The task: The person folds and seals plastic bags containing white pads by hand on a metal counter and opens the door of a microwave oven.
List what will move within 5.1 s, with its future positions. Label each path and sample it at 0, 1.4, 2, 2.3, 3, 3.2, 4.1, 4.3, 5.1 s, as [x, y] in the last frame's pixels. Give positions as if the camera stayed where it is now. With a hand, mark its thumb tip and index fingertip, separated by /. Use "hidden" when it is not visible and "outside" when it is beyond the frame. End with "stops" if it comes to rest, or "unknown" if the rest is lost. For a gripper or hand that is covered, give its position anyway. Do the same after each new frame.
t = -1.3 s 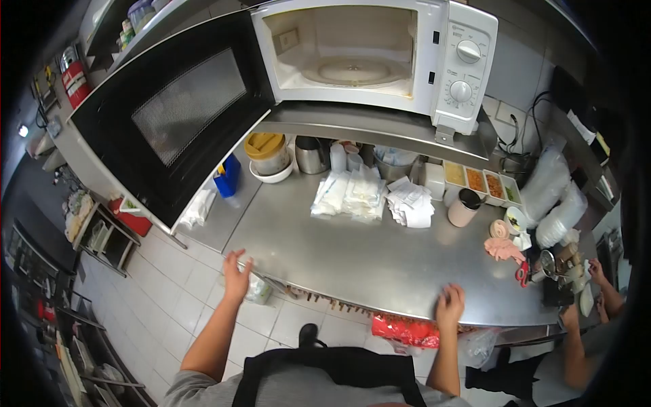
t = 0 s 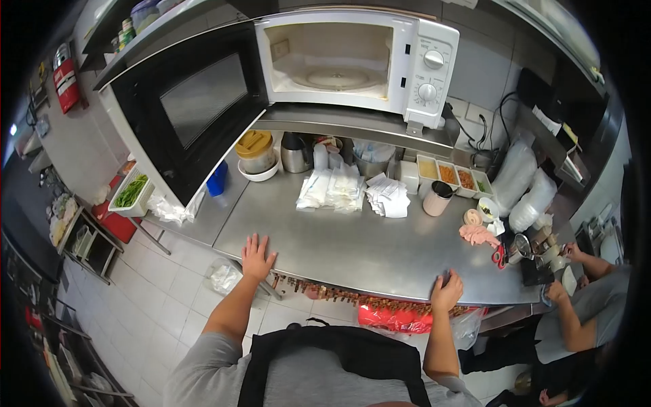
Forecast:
white microwave door: [188, 107] [188, 107] [188, 107] [188, 107] [188, 107] [188, 107] [188, 107] [188, 107] [207, 104]
left hand: [274, 255]/[265, 237] [281, 351]/[277, 345] [274, 356]/[271, 350] [309, 274]/[308, 263] [333, 100]/[316, 75] [334, 98]/[317, 73] [337, 165]/[334, 155] [299, 323]/[296, 323] [200, 179]/[170, 163]

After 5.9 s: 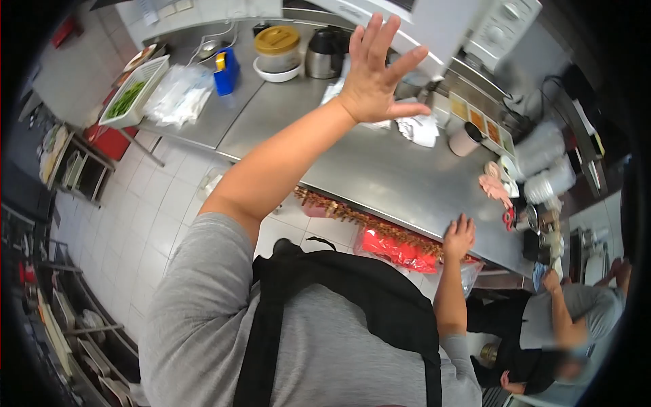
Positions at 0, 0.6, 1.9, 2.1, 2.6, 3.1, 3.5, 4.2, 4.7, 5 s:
white microwave door: [417, 20] [455, 26] outside outside outside stops
clear plastic bag with white pad: hidden [185, 99] [252, 90] [252, 99] [248, 91] [262, 83] [271, 118] [279, 123] [284, 134] [287, 135]
left hand: [422, 111]/[429, 58] [189, 95]/[179, 89] [229, 76]/[233, 76] [231, 85]/[235, 86] [236, 87]/[243, 87] [233, 87]/[235, 84] [240, 113]/[241, 113] [256, 106]/[254, 104] [261, 114]/[260, 107] [262, 114]/[261, 100]
right hand: [453, 223]/[464, 214] [374, 180]/[385, 172] [379, 37]/[395, 41] [422, 35]/[433, 42] [245, 100]/[249, 67] [290, 93]/[290, 87] [297, 135]/[298, 138] [314, 130]/[319, 135] [323, 147]/[329, 152] [333, 152]/[337, 155]

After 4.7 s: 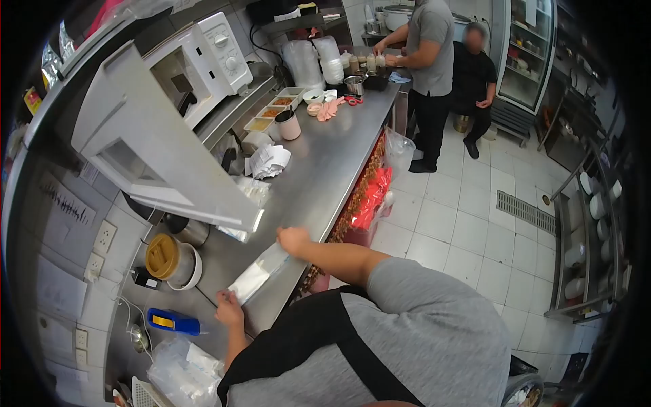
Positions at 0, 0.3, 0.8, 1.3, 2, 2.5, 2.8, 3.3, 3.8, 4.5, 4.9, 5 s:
white microwave door: [153, 158] [153, 158] [153, 158] [153, 158] [153, 158] [153, 158] [153, 158] [163, 108] [163, 113] [186, 135] [217, 84] [207, 99]
right hand: [278, 239]/[283, 236] [285, 230]/[287, 229] [390, 243]/[390, 243] [424, 246]/[426, 249] [431, 256]/[434, 258] [340, 261]/[334, 255] [298, 259]/[296, 254] [247, 121]/[240, 74] [245, 99]/[245, 69] [234, 110]/[229, 95] [228, 100]/[229, 87] [246, 75]/[244, 68]

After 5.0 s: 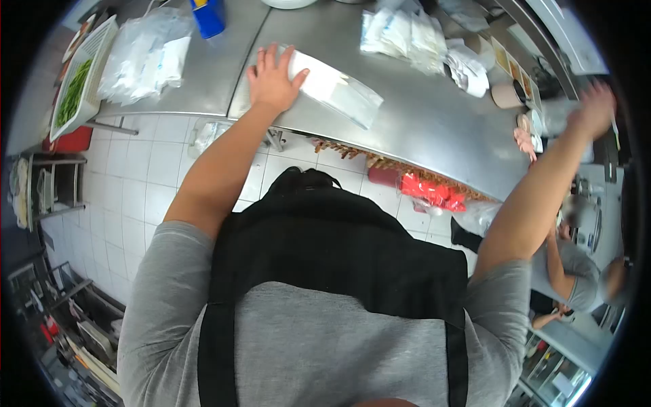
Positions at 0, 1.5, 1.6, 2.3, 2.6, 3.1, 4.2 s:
clear plastic bag with white pad: [331, 86] [307, 96] [305, 95] [306, 96] [306, 95] [306, 92] [301, 74]
left hand: [303, 71]/[290, 47] [299, 58]/[314, 43] [295, 75]/[311, 59] [298, 104]/[313, 77] [296, 104]/[312, 76] [293, 96]/[309, 66] [285, 107]/[289, 101]
right hand: [594, 84]/[594, 78] [321, 118]/[321, 122] [317, 120]/[317, 124] [316, 112]/[314, 103] [312, 106]/[313, 95] [327, 115]/[323, 104] [327, 110]/[319, 99]

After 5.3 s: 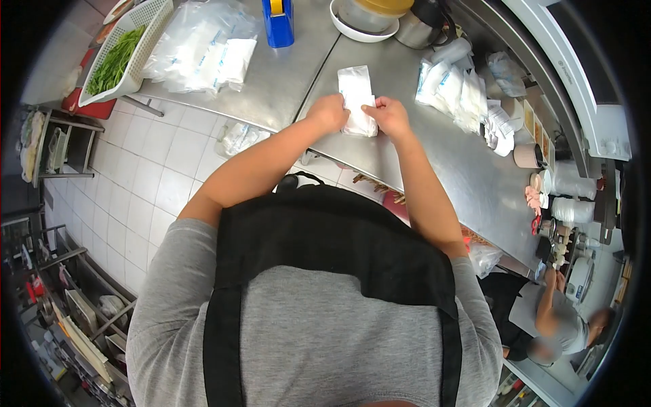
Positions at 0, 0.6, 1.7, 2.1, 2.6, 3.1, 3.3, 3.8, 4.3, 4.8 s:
clear plastic bag with white pad: [357, 100] [309, 78] [265, 55] [228, 57] [228, 55] [225, 44] [239, 39] [255, 46] [305, 57] [464, 96]
strip of clear tape: hidden hidden hidden [277, 14] [282, 30] [279, 35] [259, 32] [286, 48] [314, 65] hidden
left hand: [349, 114]/[339, 106] [308, 75]/[313, 54] [262, 59]/[272, 32] [225, 59]/[227, 33] [225, 58]/[228, 32] [221, 48]/[226, 20] [236, 42]/[242, 13] [251, 47]/[264, 16] [299, 58]/[317, 27] [302, 60]/[296, 25]
right hand: [362, 107]/[372, 110] [319, 86]/[328, 82] [299, 32]/[303, 34] [275, 6]/[278, 13] [281, 34]/[283, 42] [280, 38]/[291, 40] [256, 33]/[273, 27] [291, 37]/[313, 37] [313, 64]/[316, 69] [468, 98]/[474, 98]

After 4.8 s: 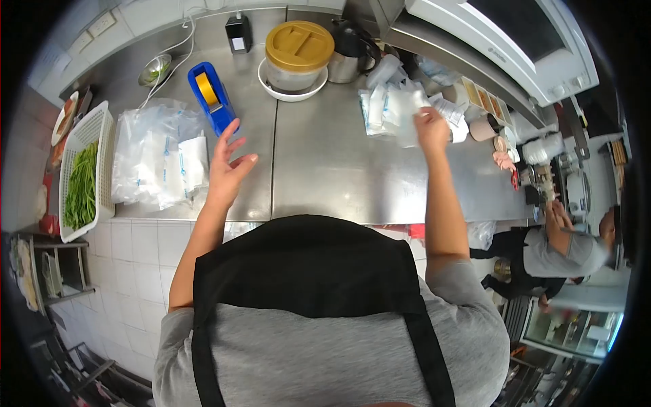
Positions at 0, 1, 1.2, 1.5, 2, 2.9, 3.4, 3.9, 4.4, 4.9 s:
clear plastic bag with white pad: [409, 115] [399, 104] [394, 105] hidden hidden hidden hidden hidden hidden hidden
clear plastic bag with white pad: hidden [148, 162] [150, 162] [146, 157] [241, 188] [319, 155] [321, 150] [322, 149] [321, 151] [319, 166]
left hand: [258, 157]/[239, 122] [184, 168]/[165, 160] [165, 163]/[149, 159] [159, 146]/[155, 145] [241, 176]/[243, 167] [277, 164]/[277, 162] [282, 138]/[277, 140] [298, 147]/[303, 133] [298, 150]/[307, 137] [301, 150]/[315, 141]
right hand: [413, 116]/[418, 113] [380, 109]/[392, 102] [375, 106]/[387, 96] [301, 139]/[305, 121] [272, 175]/[259, 153] [369, 171]/[369, 171] [373, 148]/[377, 154] [372, 150]/[378, 153] [342, 153]/[348, 148] [338, 180]/[340, 181]

